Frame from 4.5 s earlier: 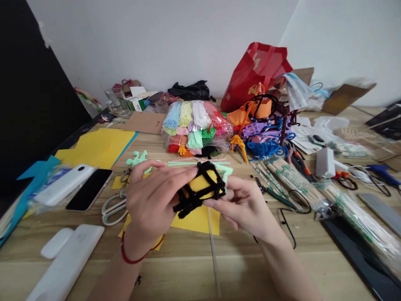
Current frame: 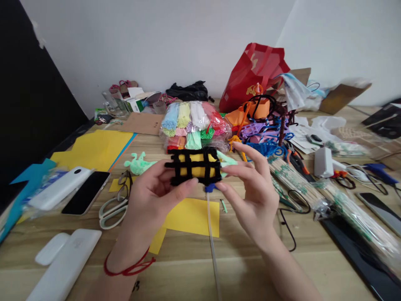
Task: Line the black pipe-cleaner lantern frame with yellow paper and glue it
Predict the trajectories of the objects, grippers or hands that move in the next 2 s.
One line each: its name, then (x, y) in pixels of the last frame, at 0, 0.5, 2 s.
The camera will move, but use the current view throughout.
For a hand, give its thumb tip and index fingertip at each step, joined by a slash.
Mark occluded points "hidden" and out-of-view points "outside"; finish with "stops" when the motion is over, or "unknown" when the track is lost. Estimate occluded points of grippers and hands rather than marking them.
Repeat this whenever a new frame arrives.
left hand: (200, 180)/(193, 164) (203, 187)/(199, 173) (204, 192)/(195, 188)
right hand: (217, 184)/(221, 173) (218, 180)/(223, 179) (212, 194)/(223, 183)

